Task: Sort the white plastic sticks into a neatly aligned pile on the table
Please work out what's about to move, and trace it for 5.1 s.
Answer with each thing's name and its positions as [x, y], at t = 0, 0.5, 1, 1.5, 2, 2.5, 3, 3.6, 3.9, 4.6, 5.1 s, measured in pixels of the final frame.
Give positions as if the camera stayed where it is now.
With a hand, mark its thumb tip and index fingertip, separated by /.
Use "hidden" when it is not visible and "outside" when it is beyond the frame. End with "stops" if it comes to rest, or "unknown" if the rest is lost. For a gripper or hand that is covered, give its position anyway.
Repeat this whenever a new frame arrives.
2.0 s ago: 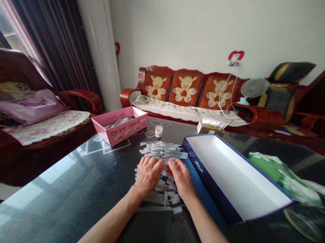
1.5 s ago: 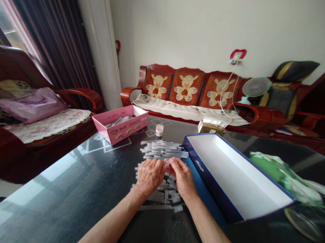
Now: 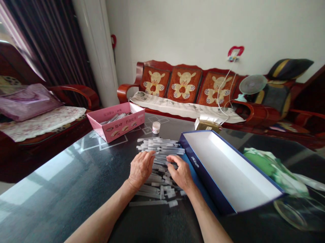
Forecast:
white plastic stick: [148, 157] [137, 154] hidden hidden hidden hidden hidden hidden hidden hidden hidden
white plastic stick: hidden hidden hidden hidden hidden [156, 159] [152, 157] [147, 161] stops
left hand: [152, 157]/[154, 153] [146, 153]/[148, 149] [158, 167]/[161, 167] [149, 157]/[150, 157] [148, 158]/[150, 158] [155, 160]/[160, 155] [155, 158]/[159, 152] [162, 163]/[161, 161] stops
right hand: [171, 163]/[167, 159] [167, 165]/[164, 167] [177, 164]/[174, 166] [170, 164]/[170, 171] [170, 169]/[168, 170] [165, 163]/[166, 162] [168, 158]/[167, 156] [164, 159]/[164, 164] stops

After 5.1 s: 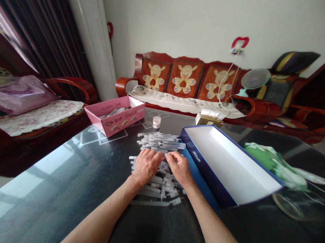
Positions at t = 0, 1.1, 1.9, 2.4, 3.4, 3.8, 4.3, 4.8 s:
white plastic stick: [148, 157] [148, 157] [147, 157] [152, 154] [141, 152] [144, 153] [147, 146] [152, 144]
left hand: [163, 157]/[161, 157] [163, 158]/[161, 156] [164, 158]/[160, 157] [159, 157]/[164, 154] [157, 153]/[155, 151] [160, 156]/[159, 154] [149, 149]/[153, 147] [151, 142]/[148, 141]
right hand: [167, 155]/[166, 159] [169, 155]/[167, 153] [169, 155]/[166, 155] [168, 160]/[166, 158] [180, 150]/[179, 148] [167, 157]/[164, 152] [171, 155]/[169, 151] [171, 152]/[169, 149]

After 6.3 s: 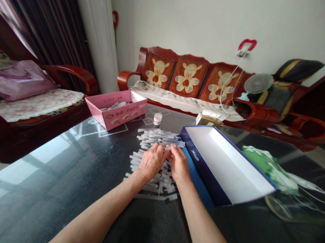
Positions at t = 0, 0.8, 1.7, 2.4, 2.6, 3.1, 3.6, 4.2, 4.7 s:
white plastic stick: [161, 151] [166, 152] [158, 151] [150, 154] [145, 147] [144, 141] hidden hidden hidden
left hand: [167, 151]/[162, 153] [169, 151]/[166, 156] [163, 149]/[162, 152] [162, 155]/[157, 157] [155, 144]/[150, 151] [151, 141]/[146, 148] [151, 141]/[149, 144] [149, 149]/[154, 147] [156, 145]/[160, 141]
right hand: [172, 146]/[171, 145] [174, 146]/[172, 144] [183, 144]/[180, 141] [168, 153]/[164, 155] [178, 149]/[175, 149] [172, 154]/[168, 152] [173, 154]/[169, 152] [169, 157]/[167, 154] [171, 150]/[170, 148]

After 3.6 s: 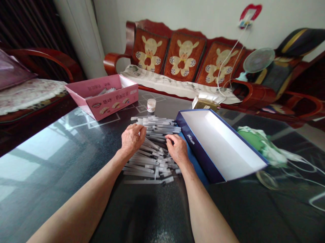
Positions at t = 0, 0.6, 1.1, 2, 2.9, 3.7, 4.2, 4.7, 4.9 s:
left hand: [144, 128]/[144, 132] [143, 137]/[150, 135] [150, 133]/[154, 128] [160, 138]/[159, 136] stops
right hand: [169, 140]/[165, 138] [165, 143]/[163, 141] [166, 136]/[165, 134] [165, 134]/[162, 137] [165, 135]/[162, 136] [165, 137]/[163, 133] [166, 135]/[163, 137] [167, 134]/[164, 135] [164, 136]/[161, 135]

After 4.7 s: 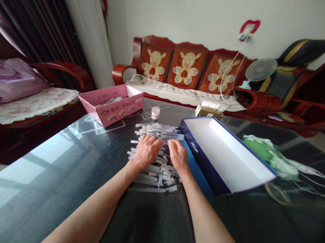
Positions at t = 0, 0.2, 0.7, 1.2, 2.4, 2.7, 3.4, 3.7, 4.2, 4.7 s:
white plastic stick: [149, 142] [150, 141] [150, 142] [144, 141] [152, 132] [156, 140] [162, 144] [163, 143] [161, 143] [165, 142]
left hand: [163, 145]/[161, 144] [162, 145]/[162, 143] [162, 145]/[164, 140] [161, 143]/[158, 143] [148, 128]/[147, 127] [162, 143]/[162, 139] [165, 145]/[161, 147] [166, 146]/[163, 149] [164, 145]/[162, 147] [166, 144]/[165, 148]
right hand: [170, 142]/[167, 143] [167, 143]/[165, 142] [167, 142]/[165, 141] [167, 145]/[164, 140] [174, 139]/[170, 138] [171, 140]/[168, 140] [170, 139]/[170, 139] [173, 140]/[171, 139] [169, 139]/[169, 139] [172, 139]/[171, 137]

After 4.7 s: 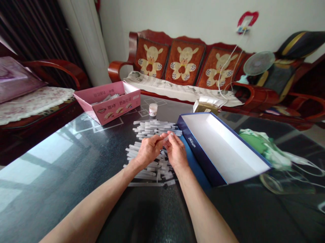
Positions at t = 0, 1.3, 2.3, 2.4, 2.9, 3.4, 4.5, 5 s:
white plastic stick: [162, 138] [163, 139] [164, 140] [162, 142] [163, 141] [162, 138] [147, 134] hidden
left hand: [164, 140]/[163, 144] [166, 141]/[164, 143] [167, 139]/[163, 147] [165, 138]/[161, 145] [168, 142]/[164, 145] [162, 139]/[161, 140] [155, 140]/[156, 142] [149, 137]/[151, 138]
right hand: [170, 134]/[169, 132] [170, 133]/[169, 134] [172, 133]/[171, 132] [172, 134]/[170, 132] [170, 134]/[170, 134] [173, 132]/[170, 129] [170, 155]/[165, 151] [174, 141]/[168, 140]

